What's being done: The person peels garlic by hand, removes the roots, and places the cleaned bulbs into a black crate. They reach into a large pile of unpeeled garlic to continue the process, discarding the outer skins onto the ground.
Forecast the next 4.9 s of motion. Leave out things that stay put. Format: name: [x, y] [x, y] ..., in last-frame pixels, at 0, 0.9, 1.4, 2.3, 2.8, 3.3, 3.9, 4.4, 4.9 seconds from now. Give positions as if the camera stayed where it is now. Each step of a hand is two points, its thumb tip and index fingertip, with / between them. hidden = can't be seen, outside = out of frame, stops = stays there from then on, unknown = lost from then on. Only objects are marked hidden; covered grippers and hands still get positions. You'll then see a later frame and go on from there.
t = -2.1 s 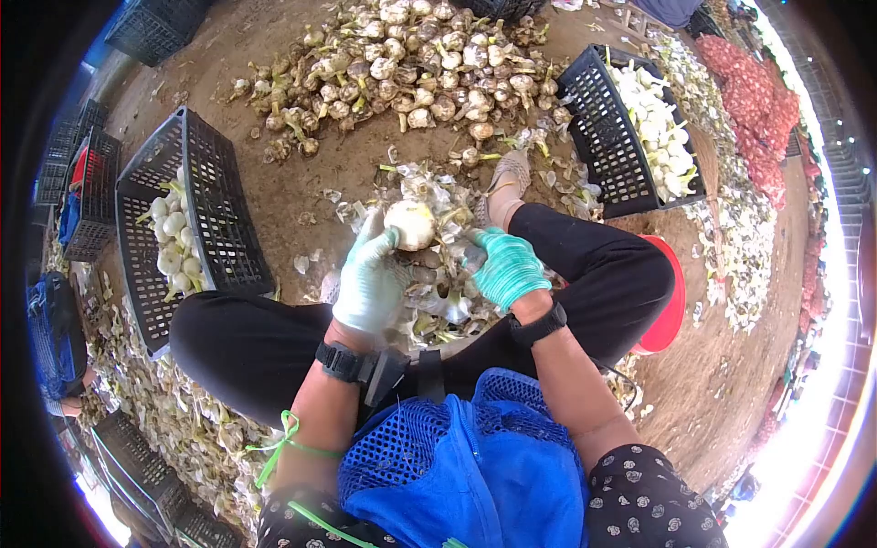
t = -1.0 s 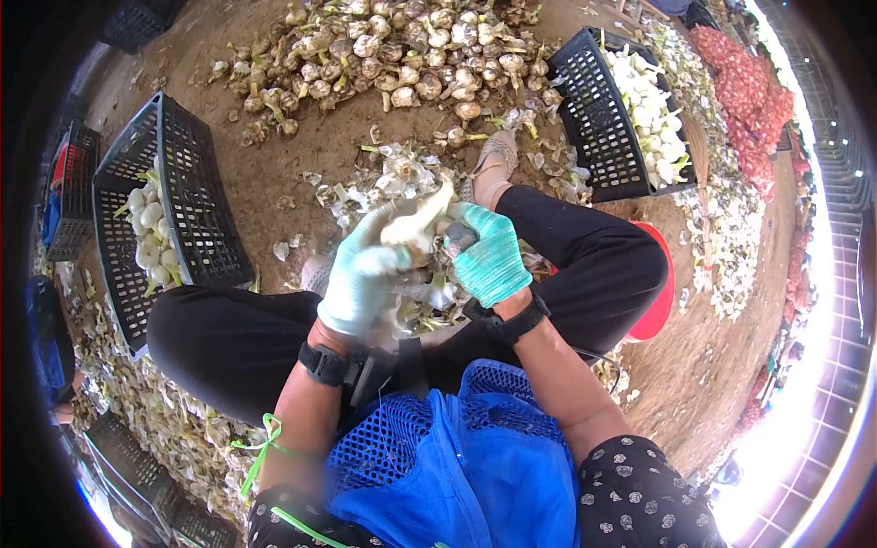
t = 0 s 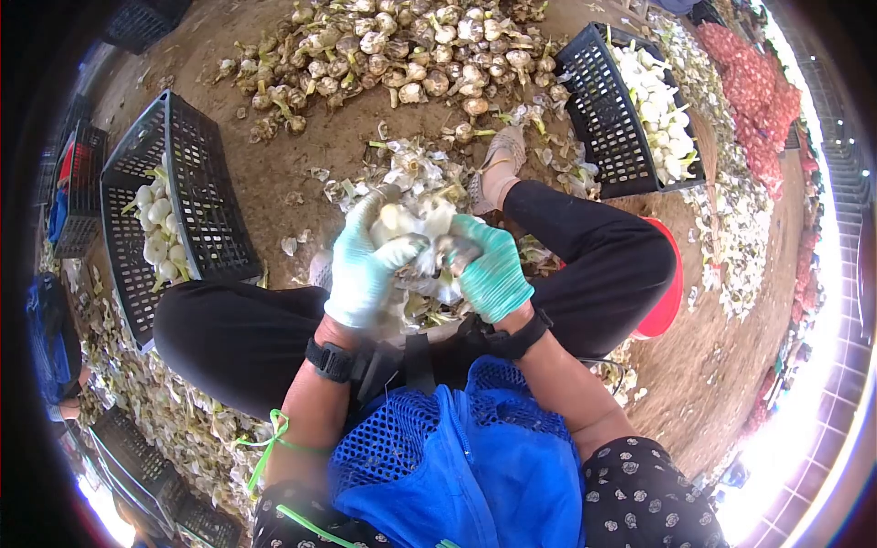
garlic bulb with pale stem: [400, 226] [391, 245] [407, 243] [411, 248] [411, 232] [416, 226] [398, 232] [374, 220] [366, 223]
small knife: [459, 248] [443, 246] [461, 228] [460, 250] [458, 228] [472, 233] [473, 234] [431, 252] [409, 328]
left hand: [406, 221]/[391, 190] [359, 192]/[391, 179] [428, 263]/[410, 211] [426, 273]/[417, 216] [383, 218]/[410, 202] [380, 207]/[414, 207] [359, 208]/[368, 204] [336, 193]/[368, 192] [345, 200]/[370, 195]
right hand: [453, 251]/[443, 231] [431, 244]/[423, 221] [459, 225]/[457, 202] [455, 248]/[440, 225] [452, 230]/[451, 224] [465, 238]/[459, 217] [477, 237]/[467, 224] [422, 237]/[433, 187] [410, 320]/[394, 295]

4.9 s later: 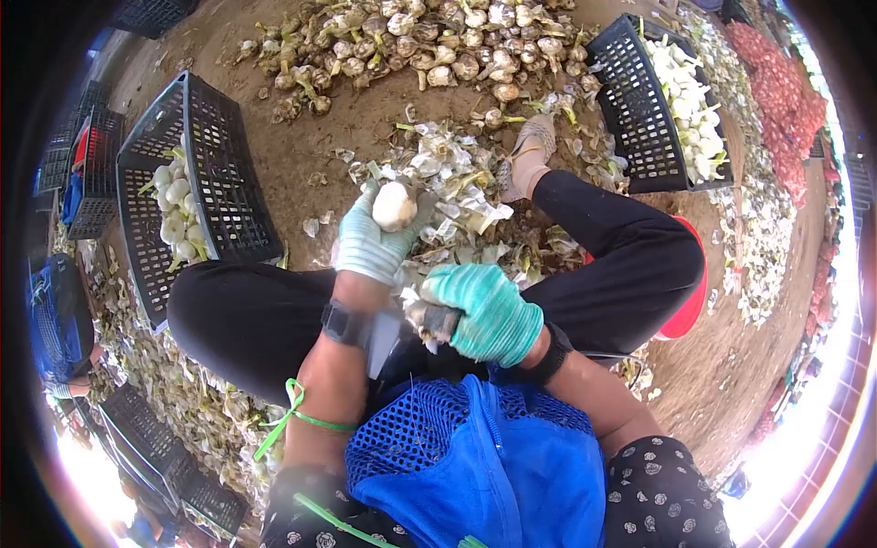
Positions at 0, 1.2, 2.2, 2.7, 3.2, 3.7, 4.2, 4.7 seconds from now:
garlic bulb with pale stem: [393, 207] [428, 234] [424, 222] [417, 223] [462, 235] [425, 214] [457, 223] [450, 226]
small knife: [436, 319] [474, 231] [485, 229] [486, 228] [485, 207] [479, 213] [491, 194] [492, 189]
left hand: [372, 183]/[398, 178] [409, 193]/[429, 194] [396, 183]/[415, 185] [385, 182]/[416, 182] [440, 199]/[450, 199] [397, 179]/[429, 181] [458, 203]/[458, 196] [412, 184]/[447, 191]
right hand: [438, 311]/[422, 284] [466, 235]/[461, 213] [473, 222]/[468, 206] [477, 231]/[470, 204] [499, 185]/[492, 177] [472, 210]/[466, 195] [476, 189]/[472, 190] [497, 182]/[486, 182]

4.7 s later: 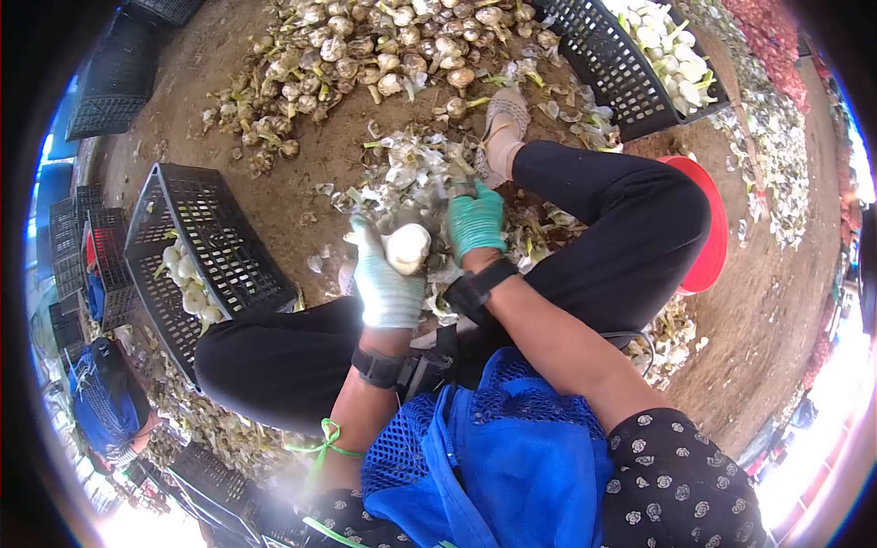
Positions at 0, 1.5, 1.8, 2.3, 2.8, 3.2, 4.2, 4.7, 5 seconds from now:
garlic bulb with green stem: [456, 107] [453, 107] [454, 158] [409, 216] [394, 242] [406, 250] [405, 260] [414, 267] [392, 251]
small knife: [449, 192] [512, 134] [475, 157] [447, 201] [441, 222] [443, 227] [434, 228] [446, 217] [449, 228]
left hand: [356, 219]/[397, 213] [456, 120]/[442, 97] [465, 169]/[449, 128] [438, 232]/[412, 182] [421, 268]/[403, 202] [432, 276]/[409, 210] [416, 251]/[425, 230] [418, 245]/[420, 232] [357, 217]/[381, 216]
right hand: [451, 184]/[443, 186] [502, 131]/[500, 125] [475, 158]/[478, 145] [441, 204]/[439, 187] [432, 226]/[426, 208] [434, 230]/[436, 219] [438, 241]/[416, 212] [433, 226]/[429, 206] [429, 226]/[427, 212]

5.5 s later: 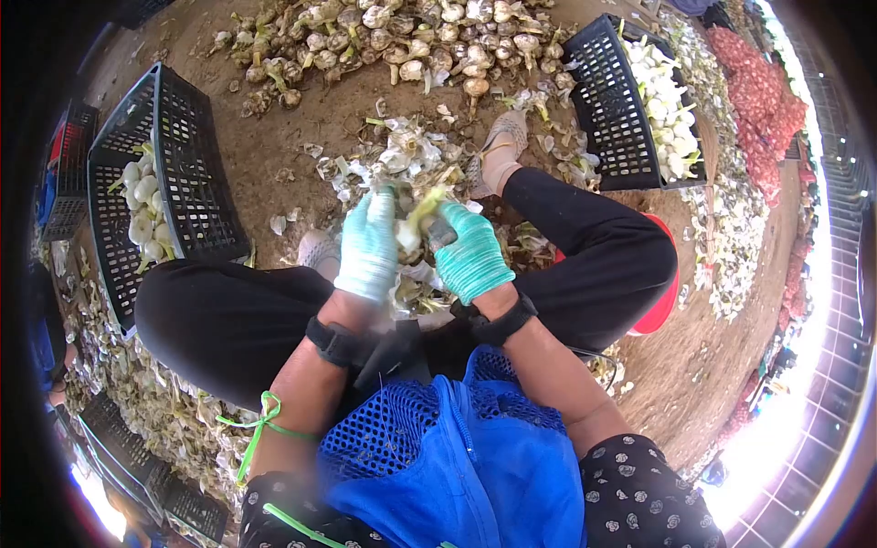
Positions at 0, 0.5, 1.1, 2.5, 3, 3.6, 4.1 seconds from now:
garlic bulb with green stem: [407, 234] [407, 241] [426, 208] [410, 212] [416, 209] [424, 235] [419, 248]
small knife: [438, 230] [439, 240] [468, 225] [505, 190] [451, 231] [490, 222] [472, 232]
left hand: [383, 189]/[403, 200] [389, 190]/[406, 206] [394, 193]/[426, 202] [412, 236]/[417, 200] [430, 234]/[407, 180] [412, 248]/[422, 191] [393, 255]/[427, 219]
right hand: [430, 232]/[432, 219] [442, 240]/[434, 223] [461, 217]/[462, 214] [502, 187]/[499, 174] [453, 222]/[452, 196] [476, 217]/[466, 192] [462, 231]/[450, 215]

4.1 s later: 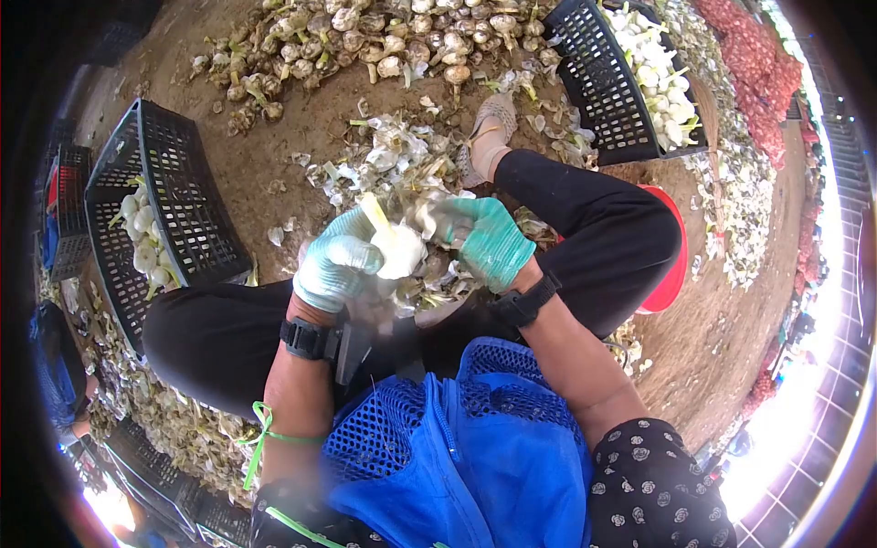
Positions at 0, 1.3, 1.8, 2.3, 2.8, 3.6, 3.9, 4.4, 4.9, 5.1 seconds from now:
garlic bulb with green stem: [396, 249] [380, 214] [356, 202] [365, 154] [421, 152] [406, 157] [406, 154] [587, 91] [635, 37] hidden
small knife: [454, 226] [430, 212] [444, 210] [486, 151] [482, 138] [478, 158] [467, 159] [614, 100] [545, 102] [532, 112]
left hand: [369, 261]/[403, 218] [344, 190]/[367, 185] [332, 175]/[371, 168] [369, 101]/[413, 97] [425, 78]/[456, 103] [402, 94]/[435, 97] [406, 100]/[440, 104] [472, 91]/[465, 80] [465, 80]/[478, 67] [470, 80]/[463, 62]
right hand: [442, 227]/[430, 211] [425, 207]/[426, 201] [439, 190]/[444, 151] [479, 152]/[479, 127] [472, 134]/[471, 127] [473, 145]/[477, 126] [458, 162]/[463, 143] [612, 86]/[612, 80] [546, 95]/[542, 90] [529, 111]/[530, 100]

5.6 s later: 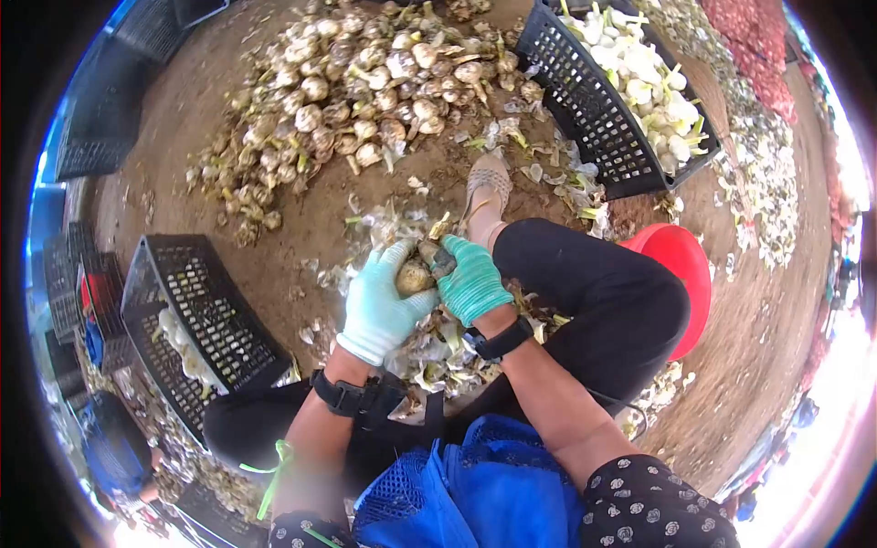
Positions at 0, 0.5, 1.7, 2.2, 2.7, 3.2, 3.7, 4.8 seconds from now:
brownish garlic bulb: [414, 278] [365, 348] [349, 362] [368, 385] [355, 360] [347, 355] [335, 371] [448, 169]
small knife: [437, 258] [419, 338] [412, 388] [406, 390] [386, 385] [371, 376] [365, 389] [467, 182]
left hand: [431, 292]/[406, 243] [375, 390]/[366, 331] [351, 380]/[338, 343] [360, 422]/[349, 342] [323, 359]/[336, 342] [293, 345]/[320, 338] [299, 346]/[319, 354] [387, 183]/[381, 177]
right hand: [433, 262]/[438, 253] [399, 340]/[403, 319] [397, 391]/[402, 377] [397, 379]/[374, 354] [387, 376]/[385, 365] [369, 370]/[374, 353] [369, 374]/[347, 361] [460, 166]/[462, 150]

